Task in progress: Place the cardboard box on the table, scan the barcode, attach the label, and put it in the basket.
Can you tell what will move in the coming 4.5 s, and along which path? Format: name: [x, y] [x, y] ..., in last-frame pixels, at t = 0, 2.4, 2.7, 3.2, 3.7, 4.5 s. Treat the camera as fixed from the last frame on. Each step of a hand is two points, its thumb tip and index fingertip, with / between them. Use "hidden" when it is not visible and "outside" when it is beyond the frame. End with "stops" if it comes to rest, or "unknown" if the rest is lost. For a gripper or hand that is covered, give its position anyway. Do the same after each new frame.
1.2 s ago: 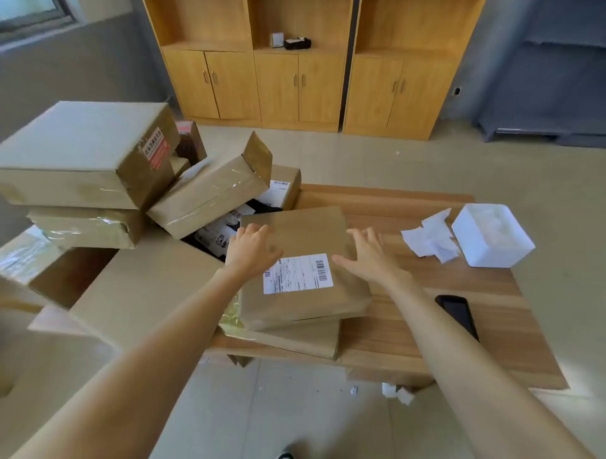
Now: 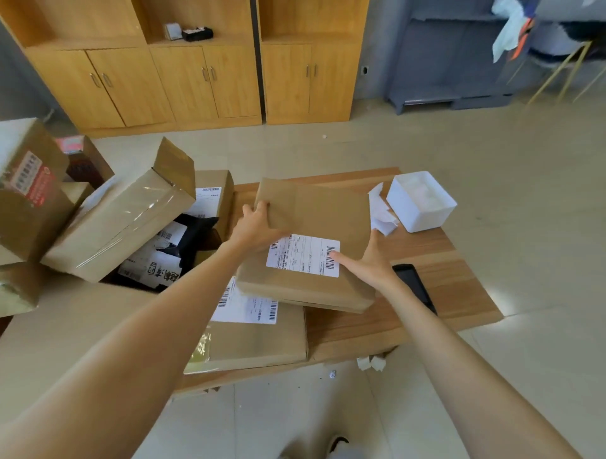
brown cardboard box with shipping label: [311, 243] [338, 229] stops
black handheld barcode scanner: [416, 287] [416, 287] [416, 287] [416, 287] [413, 292] [399, 203]
left hand: [292, 231]/[267, 203] [327, 214]/[326, 190] [325, 212]/[319, 192] [315, 224]/[296, 201] [330, 258]/[296, 236] [333, 258]/[296, 233]
right hand: [328, 251]/[373, 227] [325, 256]/[356, 274] [334, 255]/[363, 271] [377, 265]/[400, 260] [398, 305]/[425, 287] [390, 204]/[382, 206]

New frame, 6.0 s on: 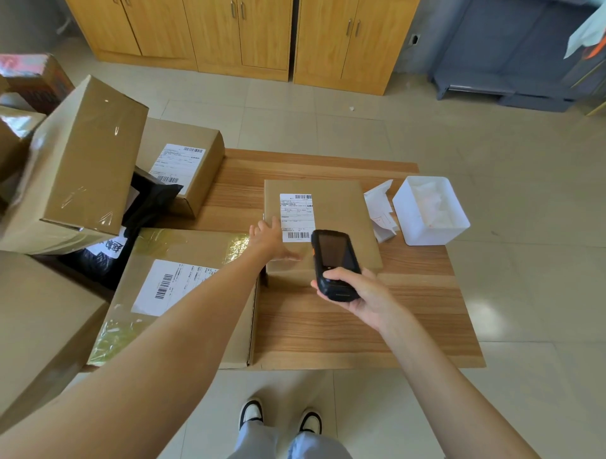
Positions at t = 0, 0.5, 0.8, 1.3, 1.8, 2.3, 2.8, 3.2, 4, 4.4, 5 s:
black handheld barcode scanner: [336, 264] [410, 287] [398, 301] [396, 308] [397, 313] stops
white sticker label with red characters: hidden hidden hidden hidden hidden hidden [381, 215] [389, 211] [360, 169] [355, 181] [361, 189]
translucent label backing sheet: hidden hidden hidden hidden hidden hidden hidden [389, 214] [363, 172] [359, 185] [364, 196]
left hand: [303, 258]/[275, 218] [301, 258]/[261, 224] [301, 257]/[261, 226] [303, 258]/[260, 232] [304, 244]/[283, 210] [336, 220]/[324, 196] [355, 206]/[340, 188] [359, 198]/[344, 182] [367, 166]/[363, 160] [353, 167]/[350, 161] [359, 167]/[355, 165]
right hand: [321, 277]/[324, 265] [390, 294]/[413, 288] [375, 308]/[392, 301] [374, 323]/[404, 313] [389, 280]/[409, 269] [394, 244]/[402, 234] [387, 230]/[387, 220] [405, 207]/[399, 207] [380, 149]/[375, 139] [364, 170]/[359, 160] [362, 165]/[360, 164]

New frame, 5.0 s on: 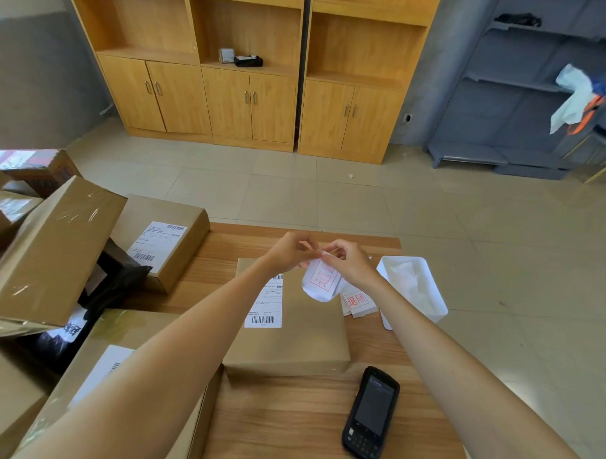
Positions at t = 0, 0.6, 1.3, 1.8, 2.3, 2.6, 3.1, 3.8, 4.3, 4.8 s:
white sticker label with red characters: [323, 276] [320, 269] [315, 265] [299, 258] [303, 262] [310, 268] [318, 278] [304, 281] [306, 289] [310, 315]
translucent label backing sheet: [321, 287] [325, 285] [321, 279] [339, 269] [364, 279] [371, 290] [369, 334] stops
left hand: [320, 254]/[314, 253] [317, 251]/[316, 252] [308, 246]/[306, 249] [285, 241]/[284, 245] [289, 245]/[289, 249] [294, 251]/[295, 256] [306, 259]/[301, 264] [297, 253]/[289, 249] [288, 288]/[291, 283] [288, 308]/[293, 304]
right hand: [322, 253]/[322, 251] [334, 248]/[322, 249] [331, 260]/[333, 259] [359, 265]/[357, 263] [386, 280]/[383, 279] [390, 290]/[388, 292] [347, 270]/[351, 268] [305, 263]/[304, 261] [321, 285]/[317, 275] [326, 316]/[323, 302]

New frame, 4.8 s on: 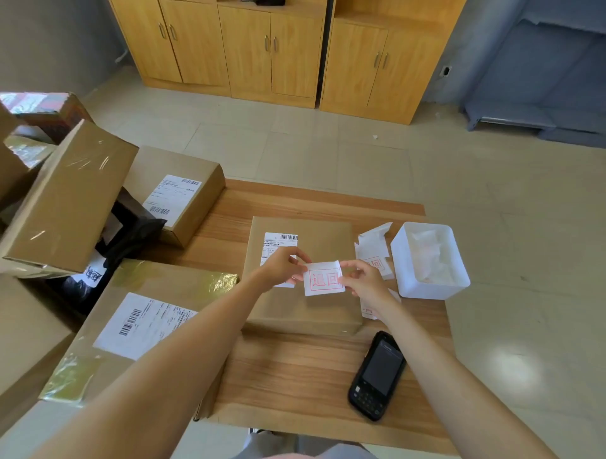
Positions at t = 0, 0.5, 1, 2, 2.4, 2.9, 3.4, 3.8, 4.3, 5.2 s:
brown cardboard box with shipping label: [303, 274] [303, 274] [303, 274] [303, 274] [303, 274] [303, 274] [303, 274] [299, 270] [303, 258] [305, 223]
white sticker label with red characters: [324, 278] [323, 286] [320, 291] [322, 291] [322, 291] [321, 291] [320, 292] [320, 294] [324, 284] [329, 246]
left hand: [301, 270]/[307, 266] [306, 282]/[307, 266] [304, 290]/[305, 270] [310, 306]/[316, 286] [314, 305]/[310, 291] [307, 298]/[301, 271] [266, 256]/[234, 242] [269, 253]/[242, 265] [278, 239]/[252, 251] [268, 199]/[234, 215]
right hand: [340, 280]/[337, 266] [339, 288]/[337, 274] [335, 291]/[336, 277] [319, 320]/[322, 288] [324, 295]/[330, 281] unknown

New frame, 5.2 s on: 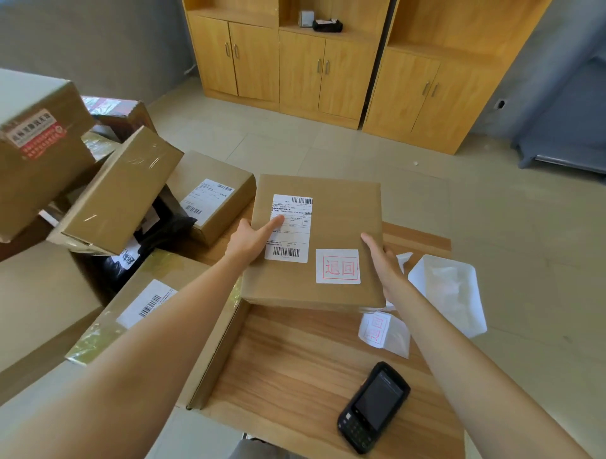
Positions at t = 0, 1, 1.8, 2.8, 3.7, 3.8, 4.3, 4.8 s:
brown cardboard box with shipping label: [315, 241] [148, 337] hidden hidden outside outside outside outside
white sticker label with red characters: [338, 266] [215, 344] outside outside outside outside outside outside
left hand: [285, 213]/[255, 224] [78, 317]/[73, 333] unknown
right hand: [362, 233]/[365, 242] [233, 273]/[246, 266] outside outside outside outside outside outside

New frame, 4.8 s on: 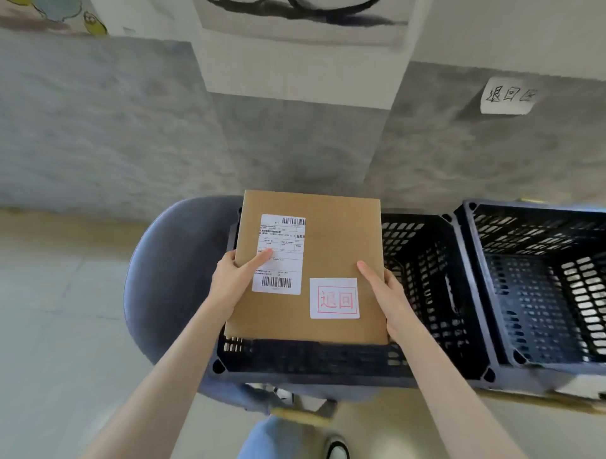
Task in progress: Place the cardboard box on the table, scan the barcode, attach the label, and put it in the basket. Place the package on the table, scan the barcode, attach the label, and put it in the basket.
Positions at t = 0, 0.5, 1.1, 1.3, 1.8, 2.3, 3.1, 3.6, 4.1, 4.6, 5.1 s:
brown cardboard box with shipping label: [309, 266] [308, 280] [303, 288] [302, 290] [302, 289] [302, 300] [302, 300] [302, 300] [302, 300] hidden hidden
white sticker label with red characters: [334, 298] [327, 306] [318, 312] [317, 313] [316, 312] [315, 312] [315, 312] hidden hidden hidden hidden
left hand: [270, 251]/[251, 252] [277, 270]/[257, 273] [277, 278]/[256, 281] [275, 280]/[257, 282] [274, 282]/[254, 280] [285, 275]/[267, 264] [456, 301]/[412, 240] unknown
right hand: [356, 263]/[369, 265] [344, 278]/[355, 281] [331, 287]/[342, 289] [330, 288]/[343, 290] [330, 287]/[349, 289] [332, 273]/[350, 264] [560, 304]/[575, 247] unknown

